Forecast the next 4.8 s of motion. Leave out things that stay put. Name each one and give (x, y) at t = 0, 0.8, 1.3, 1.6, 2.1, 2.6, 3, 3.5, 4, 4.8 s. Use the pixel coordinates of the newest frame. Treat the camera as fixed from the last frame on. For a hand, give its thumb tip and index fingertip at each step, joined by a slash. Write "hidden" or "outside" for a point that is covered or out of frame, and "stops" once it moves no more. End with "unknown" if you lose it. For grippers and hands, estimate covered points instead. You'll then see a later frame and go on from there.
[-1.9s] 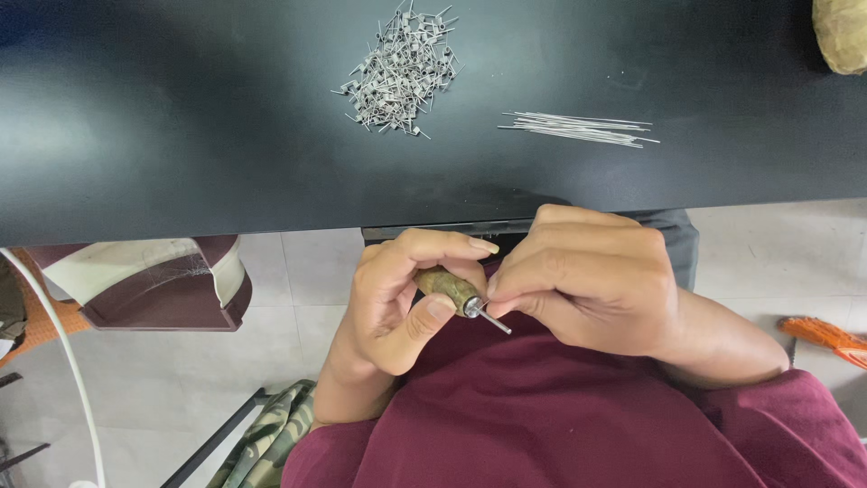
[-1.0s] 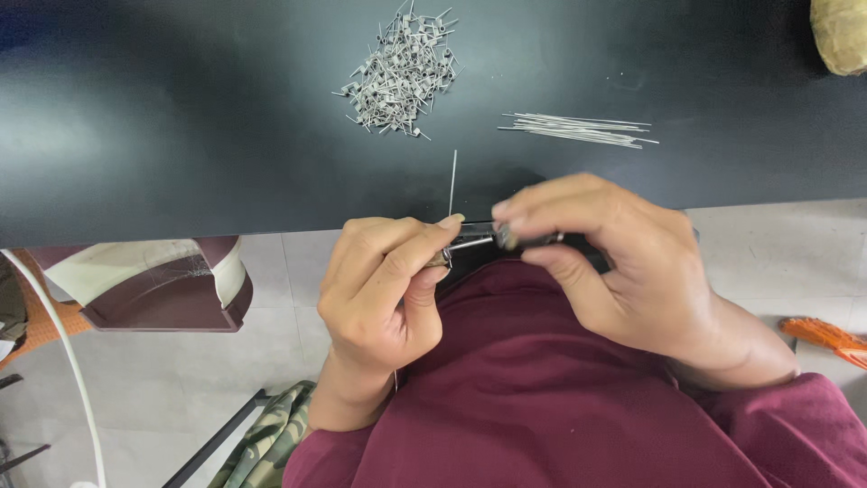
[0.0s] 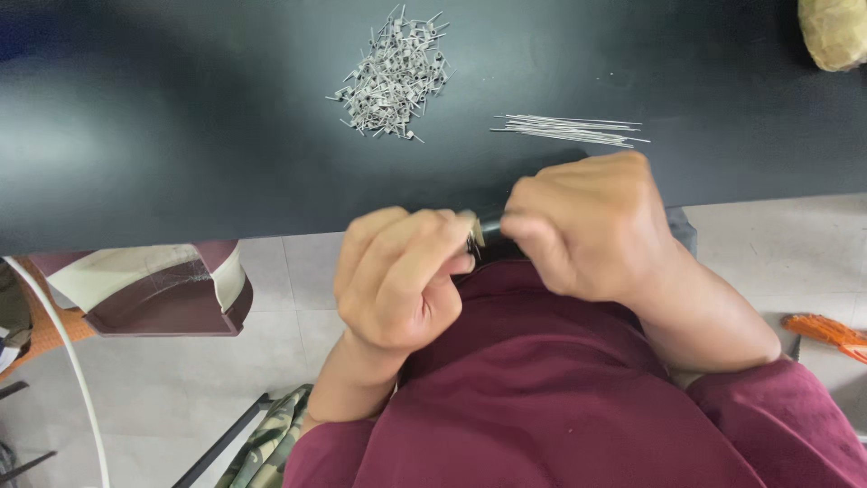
wooden-handled tool with metal pin: (453, 241) (461, 188) (459, 194) (458, 193) (457, 192) (362, 141) (292, 103) (308, 125) (284, 121) (387, 193)
black cylindrical winding tool: (497, 229) (500, 172) (500, 176) (514, 180) (505, 178) (627, 112) hidden hidden hidden hidden
thin metal wire: (475, 249) (478, 197) (474, 192) (486, 196) (477, 180) hidden hidden hidden hidden hidden
left hand: (443, 229)/(458, 225) (455, 171)/(477, 154) (450, 177)/(478, 162) (439, 168)/(490, 163) (446, 203)/(449, 229) (395, 130)/(367, 114) (275, 100)/(307, 72) (372, 127)/(336, 90) (344, 119)/(322, 91) (380, 176)/(416, 169)
right hand: (508, 206)/(541, 235) (517, 148)/(507, 168) (524, 158)/(509, 178) (531, 154)/(543, 214) (521, 154)/(534, 212) (573, 115)/(586, 74) (518, 112)/(525, 118) (509, 100)/(526, 116) (518, 103)/(535, 123) (515, 133)/(525, 146)

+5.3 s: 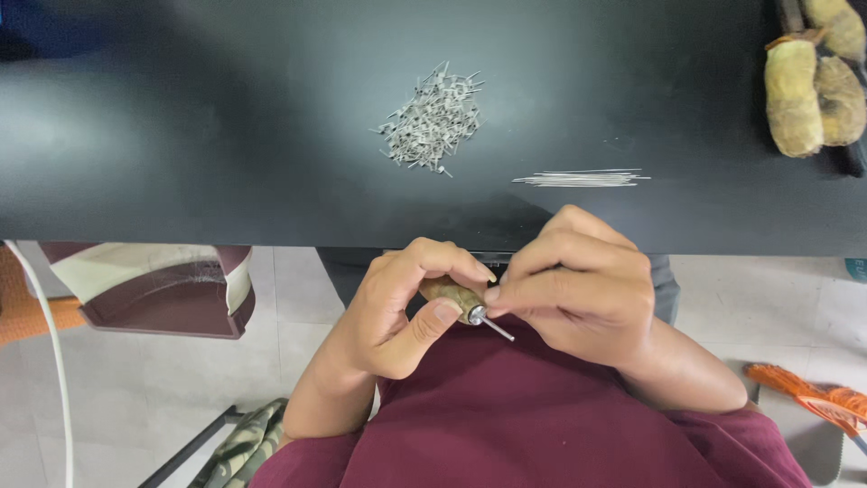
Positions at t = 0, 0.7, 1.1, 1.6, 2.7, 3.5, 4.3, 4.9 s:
wooden-handled tool with metal pin: (457, 301) (457, 316) (450, 293) (482, 297) hidden (460, 224) (437, 202) (399, 193)
black cylindrical winding tool: hidden hidden (525, 276) (516, 288) (502, 220) (499, 221) (525, 186) hidden
thin metal wire: (485, 306) (495, 278) (467, 237) (505, 334) (480, 245) (473, 222) (467, 190) hidden
left hand: (456, 302)/(480, 275) (454, 322)/(490, 292) (443, 293)/(468, 264) (484, 305)/(496, 262) (435, 207)/(481, 203) (432, 215)/(454, 211) (443, 204)/(434, 179) (401, 191)/(412, 162)
right hand: (491, 287)/(486, 304) (512, 284)/(515, 292) (525, 280)/(523, 285) (527, 297)/(531, 285) (488, 246)/(492, 185) (517, 214)/(537, 232) (529, 186)/(496, 167) (565, 145)/(582, 174)

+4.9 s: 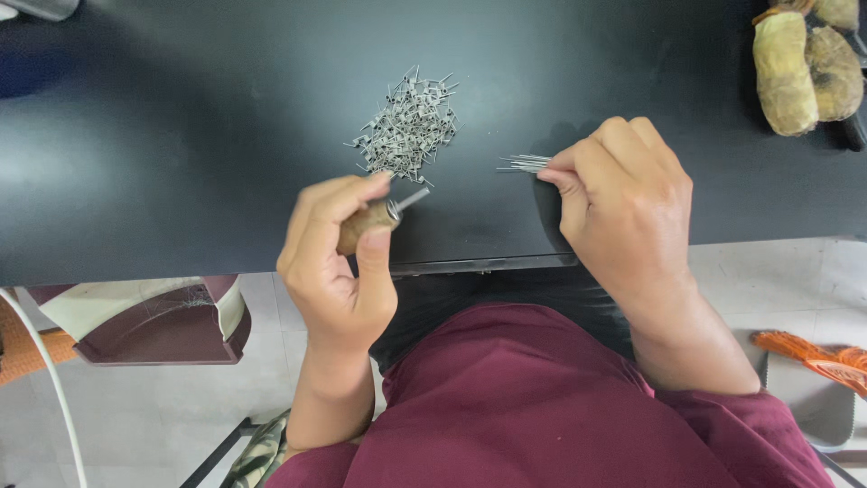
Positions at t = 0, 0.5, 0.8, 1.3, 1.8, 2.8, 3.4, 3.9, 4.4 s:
wooden-handled tool with metal pin: (373, 221) (429, 276) (443, 300) (442, 310) (425, 275) (453, 291) hidden hidden hidden
black cylindrical winding tool: hidden hidden hidden hidden (533, 233) (489, 282) (500, 272) (497, 269) (493, 262)
thin metal wire: hidden (505, 205) (480, 311) (460, 325) (449, 209) (469, 246) (478, 292) hidden hidden
left hand: (372, 222)/(384, 185) (421, 285)/(454, 246) (439, 313)/(472, 265) (440, 315)/(469, 268) (418, 274)/(442, 247) (452, 295)/(473, 264) (449, 277)/(472, 270) (444, 269)/(463, 267) (441, 269)/(459, 263)
right hand: (544, 148)/(565, 176) (532, 188)/(516, 189) (497, 301)/(491, 296) (500, 276)/(469, 307) (529, 244)/(504, 234) (503, 286)/(491, 293) (517, 275)/(536, 276) (516, 270)/(534, 270) (509, 253)/(535, 268)

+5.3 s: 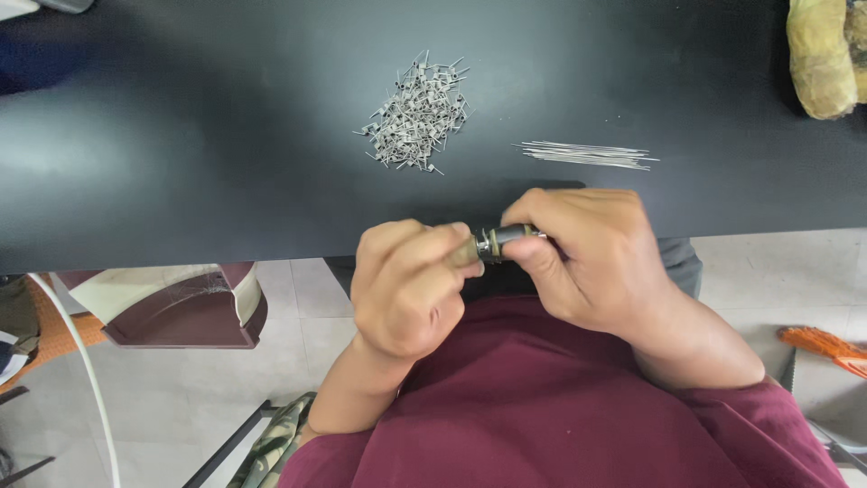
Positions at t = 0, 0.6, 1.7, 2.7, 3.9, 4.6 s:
wooden-handled tool with metal pin: (463, 252) hidden (461, 298) (438, 264) hidden (465, 266)
black cylindrical winding tool: (512, 240) hidden hidden (519, 244) (512, 261) (504, 261)
thin metal wire: hidden hidden (476, 316) (463, 212) (486, 290) (481, 292)
left hand: (456, 245)/(458, 267) (408, 173)/(384, 165) (451, 307)/(482, 261) (431, 265)/(460, 237) (451, 265)/(484, 248) (457, 279)/(459, 263)
right hand: (515, 247)/(513, 240) (560, 153)/(589, 87) (521, 280)/(490, 300) (535, 228)/(523, 253) (498, 301)/(496, 218) (505, 250)/(514, 242)

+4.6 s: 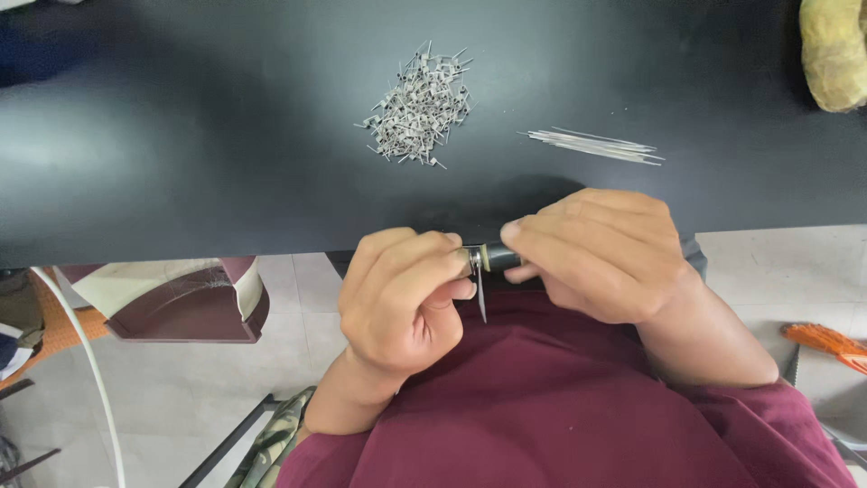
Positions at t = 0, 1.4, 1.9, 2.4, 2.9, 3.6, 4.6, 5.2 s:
wooden-handled tool with metal pin: (463, 263) (438, 229) (381, 213) (458, 286) (455, 296) (442, 265) (463, 276) hidden
black cylindrical winding tool: (503, 258) (518, 206) hidden hidden hidden (518, 245) (507, 268) (506, 260)
thin metal wire: (480, 289) (469, 211) hidden hidden hidden hidden hidden hidden
thin metal wire: hidden hidden hidden (493, 271) (471, 314) (458, 200) (470, 228) hidden
left hand: (455, 277)/(457, 260) (448, 226)/(437, 205) (378, 212)/(384, 189) (448, 292)/(476, 247) (446, 306)/(472, 263) (429, 258)/(462, 234) (461, 274)/(452, 293) (460, 263)/(473, 262)
right hand: (504, 247)/(513, 238) (528, 206)/(484, 179) (572, 127)/(581, 160) (513, 250)/(502, 268) (504, 294)/(485, 294) (525, 247)/(521, 254) (516, 289)/(511, 245) (525, 261)/(552, 267)

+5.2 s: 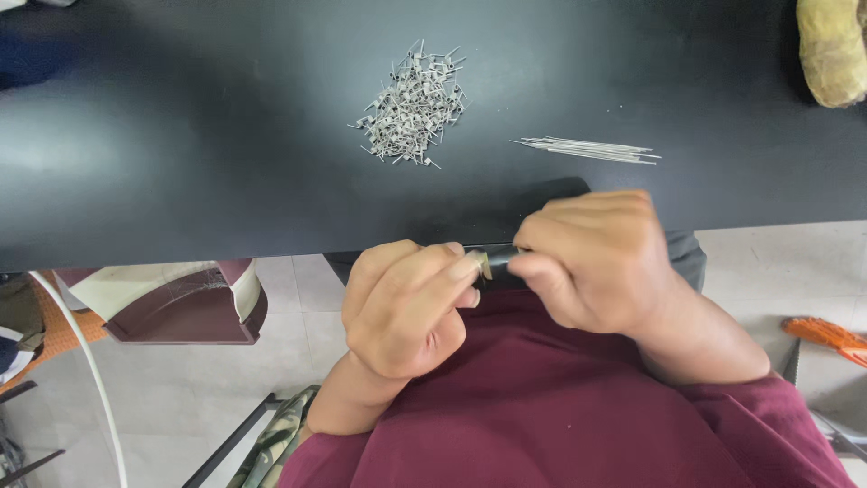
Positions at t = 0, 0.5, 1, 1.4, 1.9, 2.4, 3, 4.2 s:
wooden-handled tool with metal pin: hidden hidden hidden (462, 259) (420, 195) (395, 230) (458, 298) (440, 267)
black cylindrical winding tool: (503, 262) (505, 260) (507, 257) (509, 246) (599, 171) hidden hidden (514, 249)
thin metal wire: hidden hidden hidden (479, 251) (434, 180) hidden hidden hidden
thin metal wire: hidden hidden hidden hidden hidden hidden (484, 302) (465, 214)
left hand: (455, 264)/(469, 263) (454, 264)/(475, 260) (450, 254)/(478, 253) (454, 256)/(465, 270) (434, 194)/(418, 185) (394, 233)/(406, 197) (448, 306)/(482, 258) (441, 262)/(462, 242)
right hand: (521, 263)/(549, 268) (521, 232)/(569, 270) (521, 236)/(553, 264) (515, 258)/(517, 248) (574, 164)/(574, 176) (586, 120)/(593, 154) (513, 275)/(487, 291) (526, 239)/(511, 263)

